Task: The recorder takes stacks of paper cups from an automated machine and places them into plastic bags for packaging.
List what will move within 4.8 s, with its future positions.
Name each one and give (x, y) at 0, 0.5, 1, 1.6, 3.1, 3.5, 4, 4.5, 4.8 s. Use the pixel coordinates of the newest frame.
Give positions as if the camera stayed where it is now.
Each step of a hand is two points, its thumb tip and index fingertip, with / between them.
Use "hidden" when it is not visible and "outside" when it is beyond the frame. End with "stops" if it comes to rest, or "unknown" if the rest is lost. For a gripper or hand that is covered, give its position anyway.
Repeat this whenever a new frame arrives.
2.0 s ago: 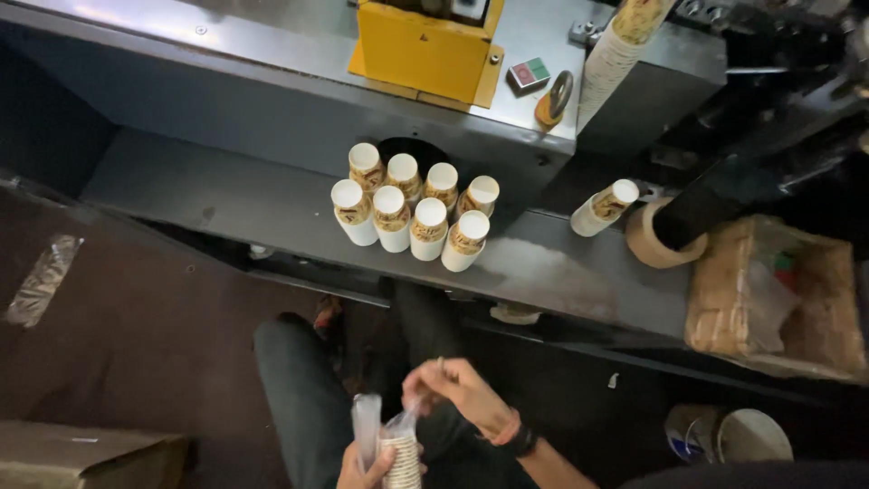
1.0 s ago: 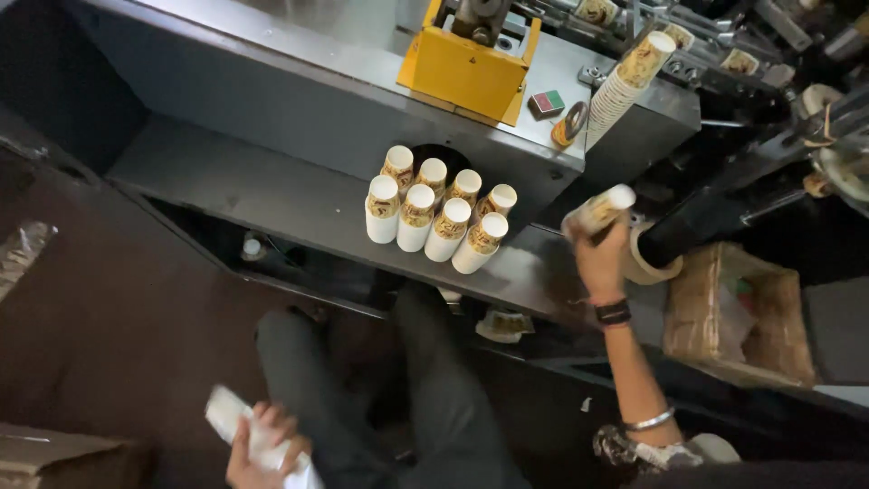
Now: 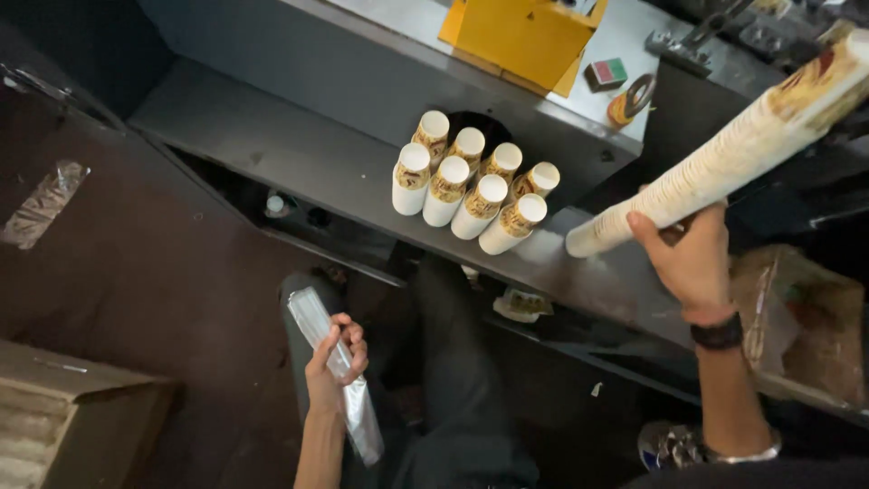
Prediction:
tall stack of paper cups: (713, 160) (630, 190) (645, 182) (691, 220) (676, 221) (683, 206) (639, 257) (648, 197) (648, 197)
right hand: (635, 215)/(679, 184) (548, 243)/(575, 200) (554, 236)/(582, 190) (618, 251)/(670, 201) (611, 252)/(661, 203) (612, 248)/(656, 213) (597, 269)/(632, 250) (621, 240)/(682, 215) (565, 262)/(609, 227)

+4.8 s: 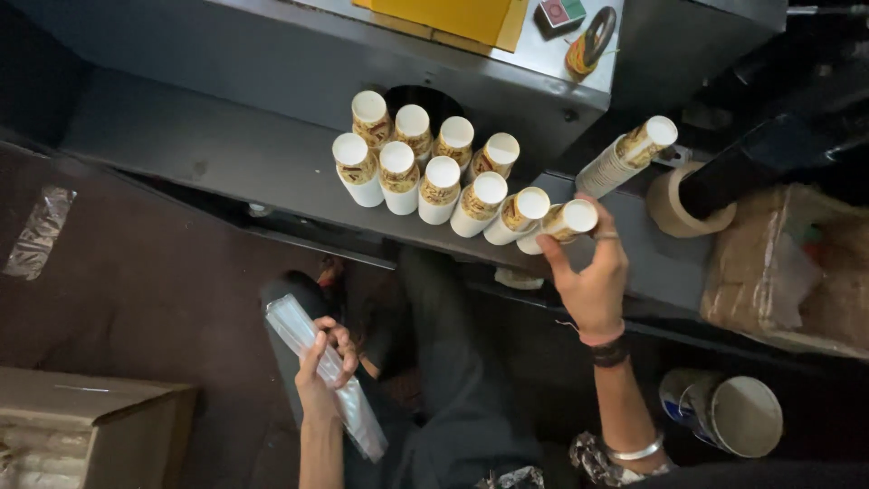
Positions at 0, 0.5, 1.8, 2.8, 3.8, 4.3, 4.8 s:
bundle of clear plastic bags: (327, 376) (326, 374) (328, 374) (357, 409) (408, 397) (395, 396) (380, 412)
short stack of paper cups: (558, 227) (575, 227) (590, 240) (558, 235) stops
clear plastic bag: hidden hidden hidden hidden hidden (433, 392) (434, 410)
left hand: (319, 332)/(330, 320) (319, 331)/(331, 321) (319, 333)/(331, 321) (350, 367)/(366, 359) (417, 383)/(419, 377) (413, 376)/(423, 377) (398, 396)/(411, 391)
right hand: (542, 240)/(587, 195) (557, 237)/(589, 205) (573, 258)/(615, 222) (536, 266)/(566, 246) (439, 369)/(435, 355) (451, 343)/(440, 333) (447, 338)/(435, 344)

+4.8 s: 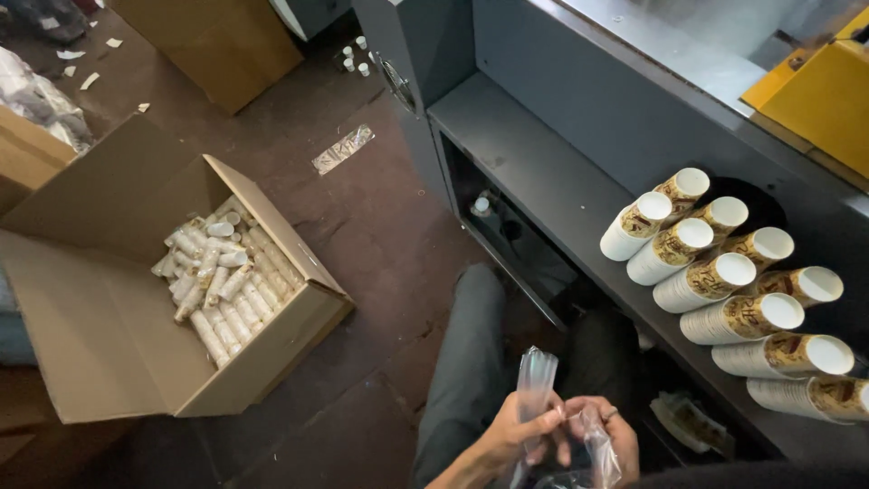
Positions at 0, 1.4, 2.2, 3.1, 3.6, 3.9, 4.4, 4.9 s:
bundle of clear plastic bags: (530, 414) (661, 442) (521, 441) (353, 404) (537, 439) (542, 420) (547, 416) (523, 431)
short stack of paper cups: (815, 398) (788, 432) outside (172, 260) hidden hidden hidden hidden
clear plastic bag: (592, 448) (807, 430) (538, 477) (172, 260) hidden hidden hidden hidden
clear plastic bag: hidden hidden hidden hidden hidden (576, 429) (571, 437) (528, 449)
left hand: (557, 414)/(564, 419) (713, 406)/(716, 413) (556, 451)/(558, 450) (345, 361)/(357, 342) (566, 447)/(573, 405) (569, 428)/(567, 430) (578, 427)/(584, 430) (555, 432)/(551, 435)
right hand: (597, 406)/(579, 403) (815, 402)/(813, 398) (584, 455)/(566, 453) (591, 406)/(584, 384) (578, 430)/(578, 435) (592, 427)/(590, 425) (589, 426)/(580, 400) (612, 426)/(586, 433)

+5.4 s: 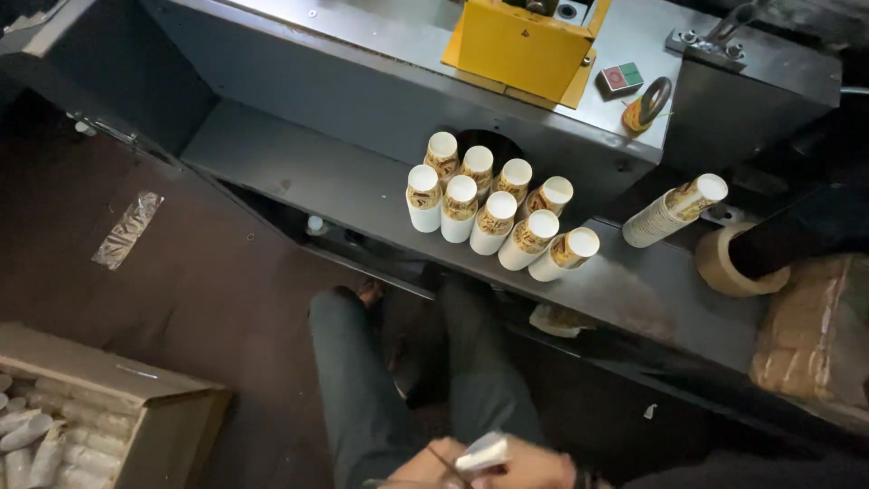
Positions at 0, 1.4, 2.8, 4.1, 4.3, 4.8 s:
bundle of clear plastic bags: (475, 459) (409, 448) (421, 417) (471, 450) (443, 357) (470, 334)
short stack of paper cups: (563, 254) (441, 449) hidden hidden hidden hidden
short stack of paper cups: (528, 239) (528, 239) (528, 239) (528, 239) (528, 239) (533, 291)
clear plastic bag: (475, 478) (441, 438) hidden hidden hidden hidden
clear plastic bag: hidden hidden (448, 408) (476, 477) (469, 409) (499, 317)
left hand: (457, 474)/(457, 481) (434, 433)/(444, 424) (438, 401)/(441, 414) (474, 469)/(469, 471) (476, 368)/(485, 372) (495, 299)/(498, 295)
right hand: (483, 474)/(466, 457) (469, 345)/(455, 353) (458, 379)/(465, 383) (475, 469)/(465, 463) (516, 368)/(512, 369) (528, 284)/(539, 270)

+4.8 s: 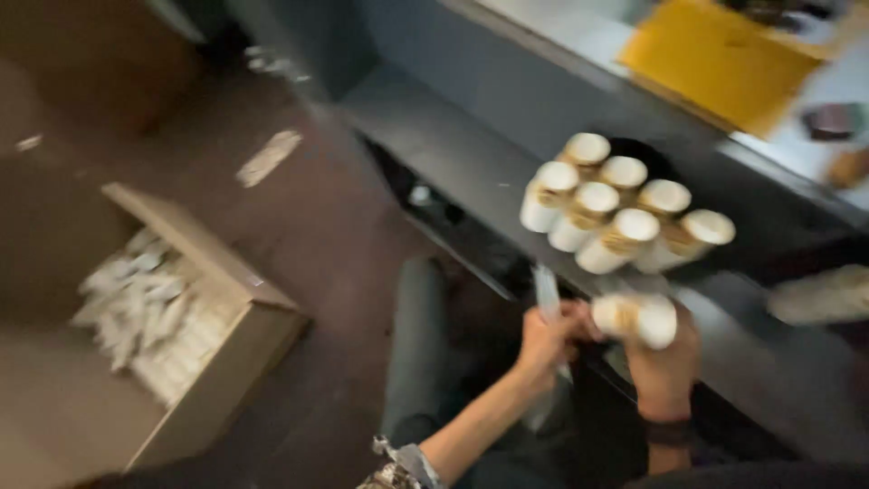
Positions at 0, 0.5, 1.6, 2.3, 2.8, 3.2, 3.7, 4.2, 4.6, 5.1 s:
bundle of clear plastic bags: (547, 340) (469, 406) (394, 396) (482, 408) (469, 401) (477, 394) (465, 415) (495, 457) (513, 321) (513, 339)
short stack of paper cups: (633, 319) (468, 463) hidden hidden hidden hidden hidden hidden hidden hidden
short stack of paper cups: (618, 240) (618, 240) (618, 240) (618, 240) (618, 240) (618, 240) (618, 240) (618, 240) (618, 240) (551, 354)
clear plastic bag: (584, 333) (479, 452) hidden hidden hidden hidden hidden hidden hidden hidden
clear plastic bag: hidden hidden hidden (504, 424) (500, 406) (511, 424) (491, 451) outside (548, 360) (549, 367)
left hand: (584, 314)/(588, 311) (497, 412)/(503, 416) (403, 388)/(404, 359) (497, 397)/(497, 414) (491, 389)/(496, 396) (490, 387)/(502, 397) (485, 411)/(494, 418) (506, 472)/(505, 472) (565, 322)/(572, 321) (536, 327)/(543, 326)

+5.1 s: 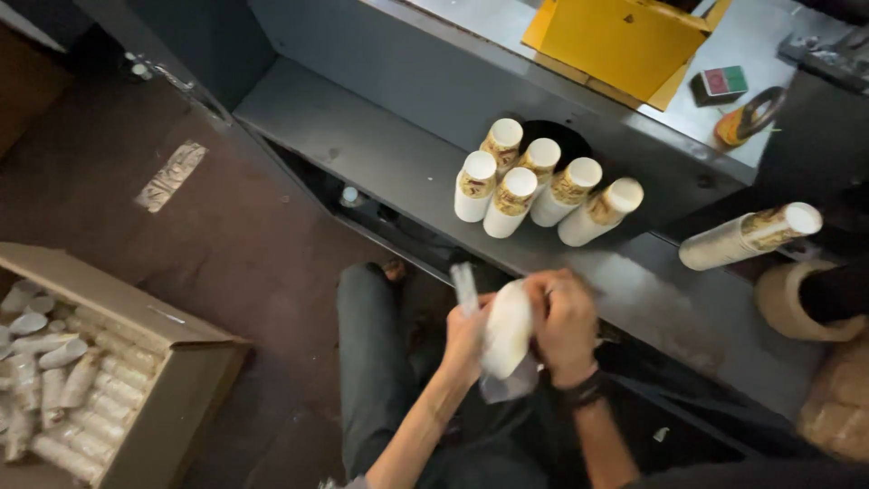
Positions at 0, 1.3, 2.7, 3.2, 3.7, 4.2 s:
bundle of clear plastic bags: (472, 319) (235, 445) (427, 397) (471, 446) (433, 263) (451, 308)
short stack of paper cups: (508, 329) (12, 439) hidden hidden hidden hidden
short stack of paper cups: (509, 202) (509, 202) (509, 202) (509, 202) (509, 202) (470, 342)
clear plastic bag: (508, 342) (12, 439) hidden hidden hidden hidden
clear plastic bag: hidden hidden (426, 451) (469, 478) (466, 283) (460, 351)
left hand: (493, 303)/(500, 302) (219, 432)/(231, 407) (450, 387)/(460, 394) (466, 454)/(467, 448) (476, 232)/(485, 230) (480, 308)/(490, 308)
right hand: (528, 289)/(531, 284) (507, 337)/(494, 341) (483, 368)/(472, 377) (465, 465)/(460, 464) (536, 218)/(536, 215) (505, 305)/(499, 300)

